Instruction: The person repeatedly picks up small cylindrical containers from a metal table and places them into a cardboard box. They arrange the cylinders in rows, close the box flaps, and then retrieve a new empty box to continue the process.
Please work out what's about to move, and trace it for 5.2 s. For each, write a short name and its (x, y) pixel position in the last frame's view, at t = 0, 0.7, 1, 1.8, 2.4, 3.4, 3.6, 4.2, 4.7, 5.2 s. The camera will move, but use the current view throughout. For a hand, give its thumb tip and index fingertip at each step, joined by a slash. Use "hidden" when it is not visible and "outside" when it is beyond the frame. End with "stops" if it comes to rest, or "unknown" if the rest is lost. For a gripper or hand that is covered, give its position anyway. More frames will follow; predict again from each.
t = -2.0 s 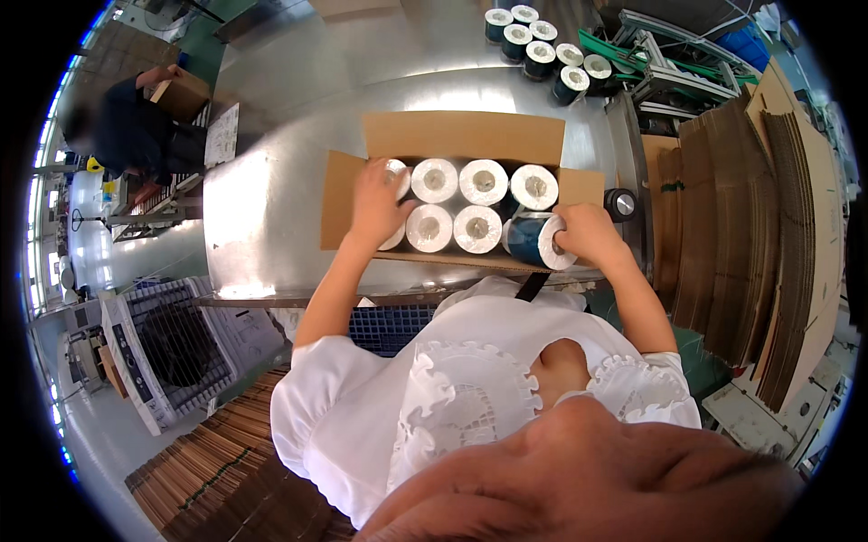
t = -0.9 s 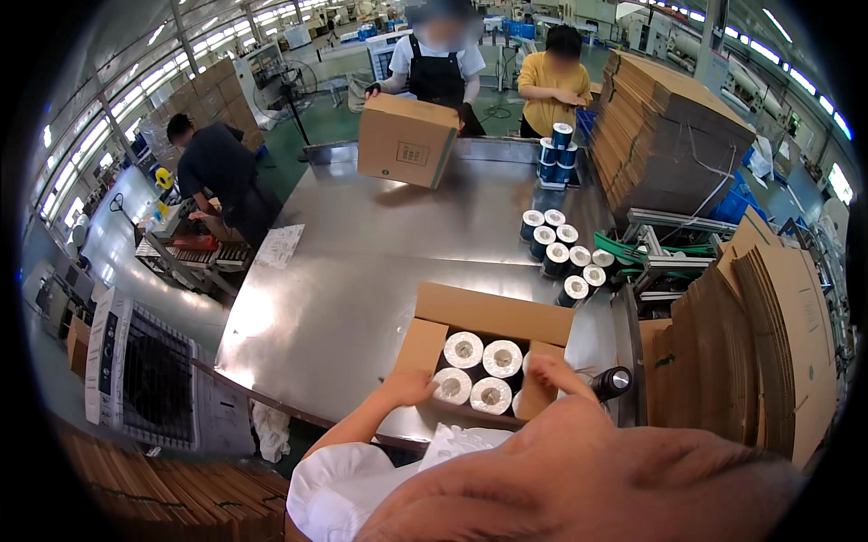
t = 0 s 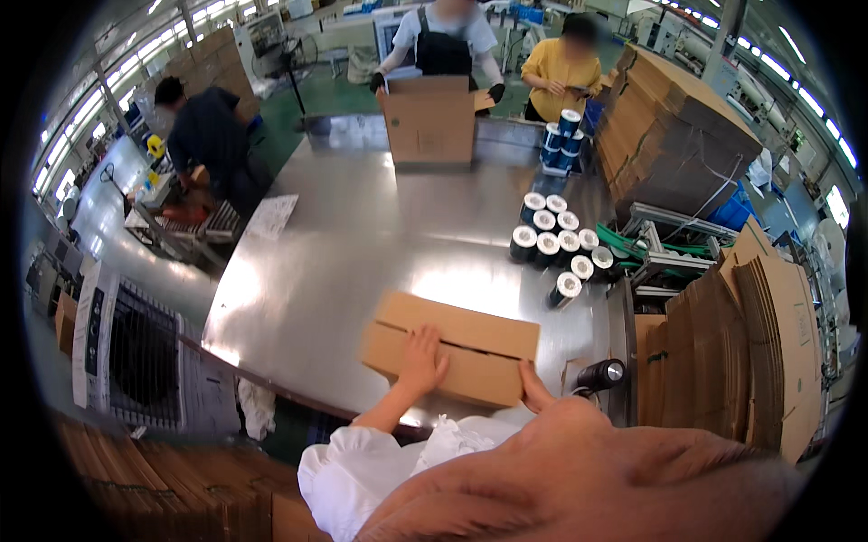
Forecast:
brown cardboard box: (454, 352) (302, 230) (310, 241) (310, 241) (310, 241) hidden hidden hidden hidden hidden
brown cardboard box: (789, 346) (789, 346) (789, 346) (793, 368) (791, 366) (469, 393) (468, 387) (471, 379) (504, 359) (504, 339)
left hand: (449, 356)/(441, 329) (361, 240)/(354, 213) (523, 336)/(532, 316) (746, 273)/(752, 234) (748, 317)/(764, 309) (354, 361)/(348, 340) (369, 338)/(357, 315) (391, 324)/(387, 296) (434, 362)/(434, 371) (495, 390)/(493, 385)
right hand: (519, 361)/(515, 356) (542, 417)/(542, 409) (547, 423)/(552, 415) (664, 501)/(665, 498) (754, 465)/(772, 455) (548, 366)/(550, 359) (545, 355)/(547, 333) (566, 355)/(563, 349) (607, 340)/(587, 305) (555, 346)/(563, 341)

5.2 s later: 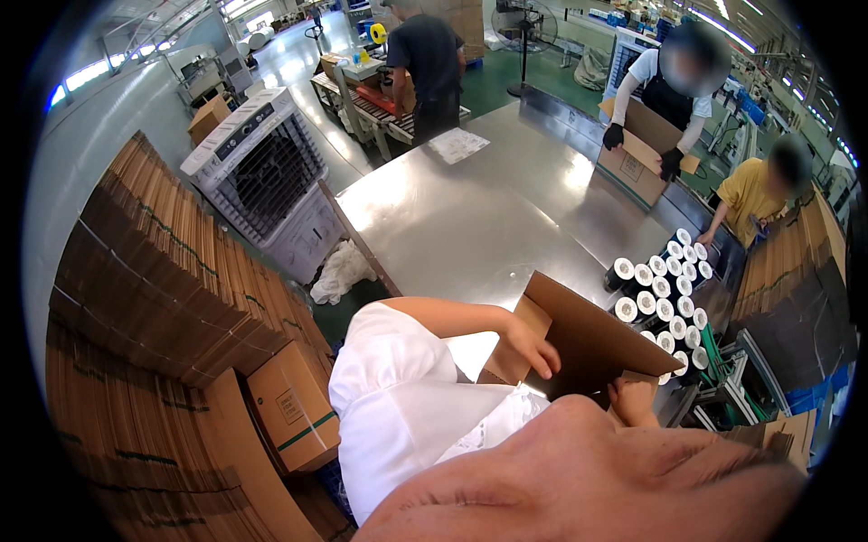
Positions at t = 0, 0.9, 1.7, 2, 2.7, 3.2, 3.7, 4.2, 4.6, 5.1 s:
brown cardboard box: (583, 346) (580, 366) (540, 330) (554, 345) (552, 342) (549, 344) (554, 361) (558, 368) (540, 361) (545, 378)
left hand: (548, 376)/(547, 375) (607, 293)/(604, 278) (458, 283)/(467, 289) (467, 307)/(485, 313) (506, 305)/(502, 303) (502, 308)/(497, 308) (502, 305)/(491, 309) (496, 332)/(498, 329) (555, 303)/(552, 302) (563, 298)/(548, 298)
right hand: (611, 386)/(620, 388) (619, 416)/(646, 398) (621, 378)/(623, 359) (623, 364)/(628, 343) (564, 321)/(563, 307) (589, 365)/(613, 338) (633, 435)/(644, 430) (572, 439)/(580, 432) (599, 433)/(614, 424) (630, 398)/(624, 409)

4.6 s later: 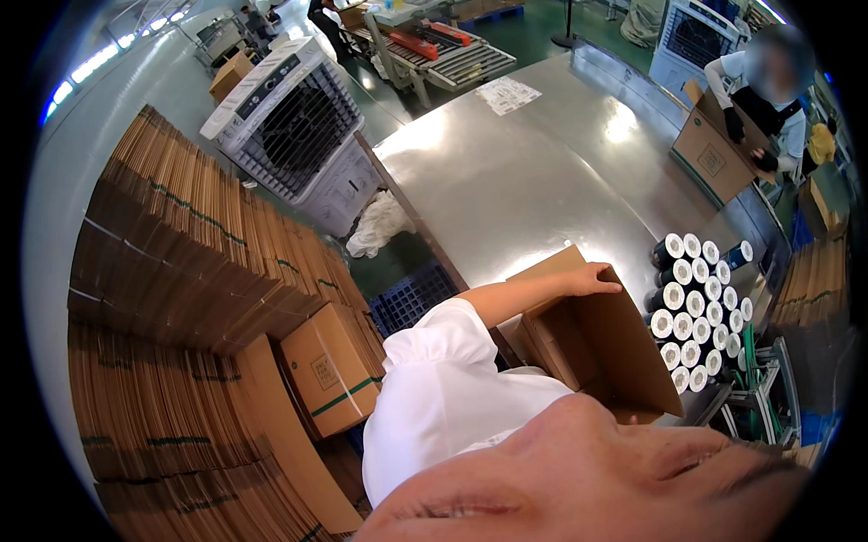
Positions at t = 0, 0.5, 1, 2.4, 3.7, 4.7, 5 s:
brown cardboard box: (594, 346) (600, 361) (580, 360) stops
pair of blue-wrapped rolls: hidden (662, 306) (662, 306) (557, 317) (608, 306) stops
pair of blue-wrapped rolls: hidden (673, 367) (673, 367) (583, 355) (600, 334) stops
pair of blue-wrapped rolls: hidden (674, 256) (674, 256) (674, 256) (670, 276) (608, 354) (608, 354)
pair of blue-wrapped rolls: hidden hidden (658, 370) (658, 370) (662, 371) (620, 379) (620, 379)
pair of blue-wrapped rolls: hidden hidden (683, 322) (683, 322) (683, 322) (683, 322) (664, 323)
left hand: (618, 288)/(613, 283) (622, 278)/(605, 274) (619, 330)/(633, 317) (553, 327)/(551, 322) (678, 283)/(673, 269) (609, 370)/(608, 376) (654, 324)/(660, 330)
right hand: (636, 421)/(651, 413) (671, 389)/(662, 397) (645, 396)/(647, 398) (572, 366)/(585, 355) (675, 369)/(687, 363) (615, 394)/(618, 388) (693, 379)/(708, 377)

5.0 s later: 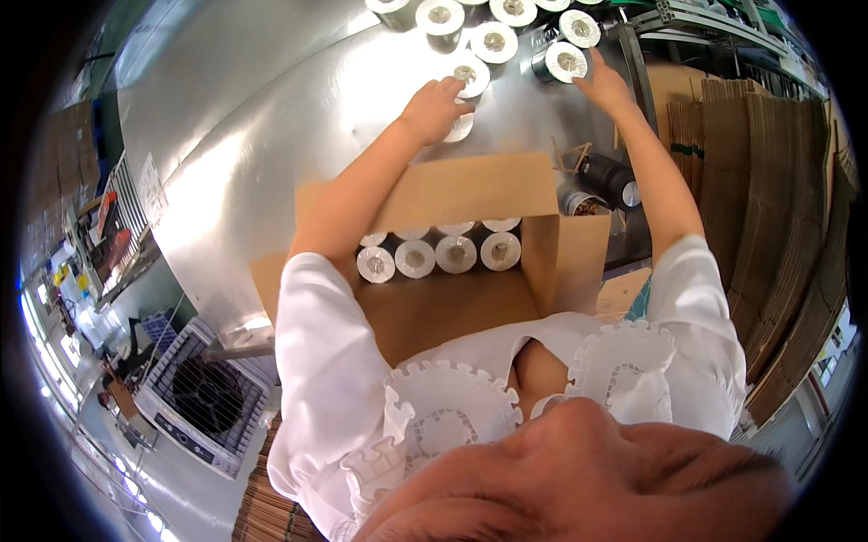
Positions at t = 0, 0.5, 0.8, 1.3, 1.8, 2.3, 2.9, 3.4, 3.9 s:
pair of blue-wrapped rolls: (458, 98) (440, 110) (328, 235) (351, 276) hidden hidden hidden (342, 277) (342, 277)
pair of blue-wrapped rolls: (570, 47) (562, 89) (666, 128) (398, 268) stops
pair of blue-wrapped rolls: (467, 33) (467, 33) (467, 33) (467, 33) (467, 33) (443, 53) (392, 278) (433, 254) (433, 257)
pair of blue-wrapped rolls: hidden (513, 10) (513, 10) (513, 10) (513, 10) (492, 25) (596, 116) (480, 269) (486, 248)
left hand: (451, 117)/(467, 109) (436, 107)/(433, 97) (306, 216)/(315, 191) (361, 291)/(363, 273) (469, 67)/(456, 41) (462, 69)/(441, 49) (327, 213)/(347, 195) (438, 262)/(439, 241) (451, 62)/(478, 50)
right hand: (576, 77)/(589, 50) (565, 100)/(579, 77) (665, 178)/(697, 141) (412, 282)/(399, 247) (514, 38)/(541, 34) (470, 27)/(497, 32) (610, 140)/(625, 102) (493, 286)/(488, 253) (575, 57)/(596, 45)

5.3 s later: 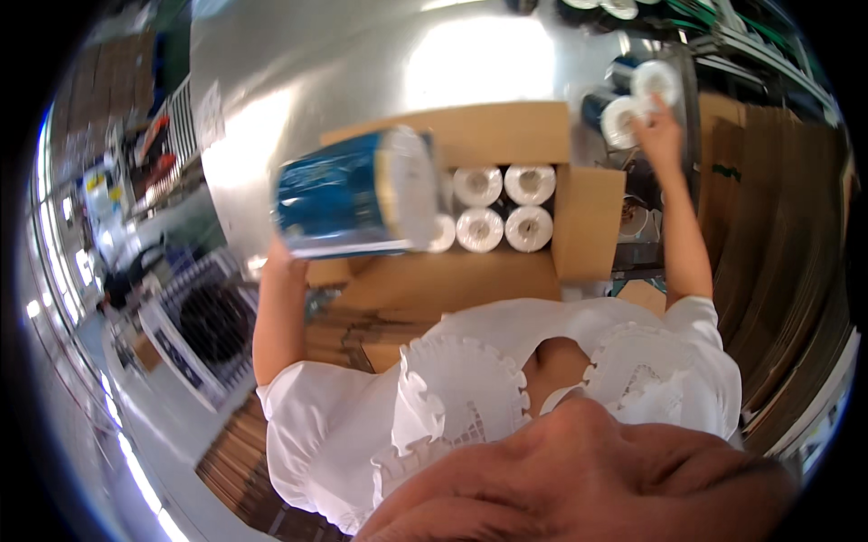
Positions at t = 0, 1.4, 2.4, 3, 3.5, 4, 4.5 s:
brown cardboard box: (461, 210) (461, 210) (461, 210) (461, 210) (461, 210) (438, 208) (448, 189)
pair of blue-wrapped rolls: (359, 194) (364, 238) (364, 238) (364, 238) (364, 238) hidden hidden
pair of blue-wrapped rolls: (631, 106) (411, 232) stops
pair of blue-wrapped rolls: hidden (617, 22) (570, 139) (618, 127) (529, 202) hidden hidden
pair of blue-wrapped rolls: hidden outside (529, 13) (455, 242) (438, 313) stops
left hand: (308, 191)/(320, 168) (392, 194)/(388, 157) (540, 21)/(519, 7) (466, 241)/(471, 214) (443, 217)/(440, 183) (408, 235)/(401, 233) (432, 95)/(418, 90)
right hand: (635, 118)/(649, 96) (597, 19)/(636, 31) (568, 153)/(579, 129) (617, 169)/(643, 124) (539, 219)/(546, 181) (504, 176)/(513, 177) (544, 206)/(564, 174)

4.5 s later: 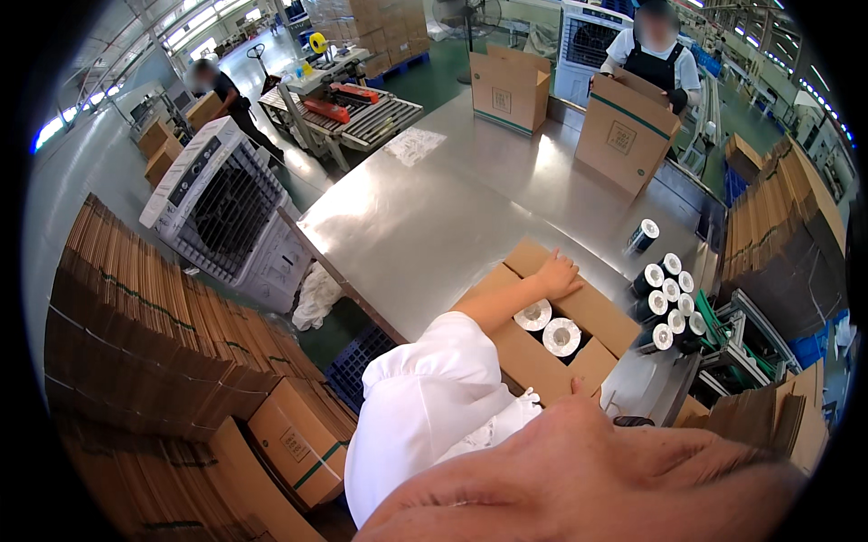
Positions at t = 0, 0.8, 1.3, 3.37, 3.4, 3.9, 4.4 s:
brown cardboard box: (549, 325) (457, 261) (421, 145) stops
flattened cardboard box: (792, 462) (792, 462) (792, 462) (704, 369) (694, 359) (545, 296) (511, 251)
left hand: (578, 279)/(575, 271) (479, 333)/(498, 307) (541, 317)/(548, 297) (544, 426)/(557, 421) (535, 425)/(549, 418) (482, 324)/(471, 295) (484, 360)/(472, 350)
right hand: (572, 387)/(591, 381) (541, 390)/(535, 391) (532, 413)/(532, 414) (666, 476)/(680, 460) (659, 467)/(673, 451) (559, 403)/(563, 384) (538, 382)/(534, 382)

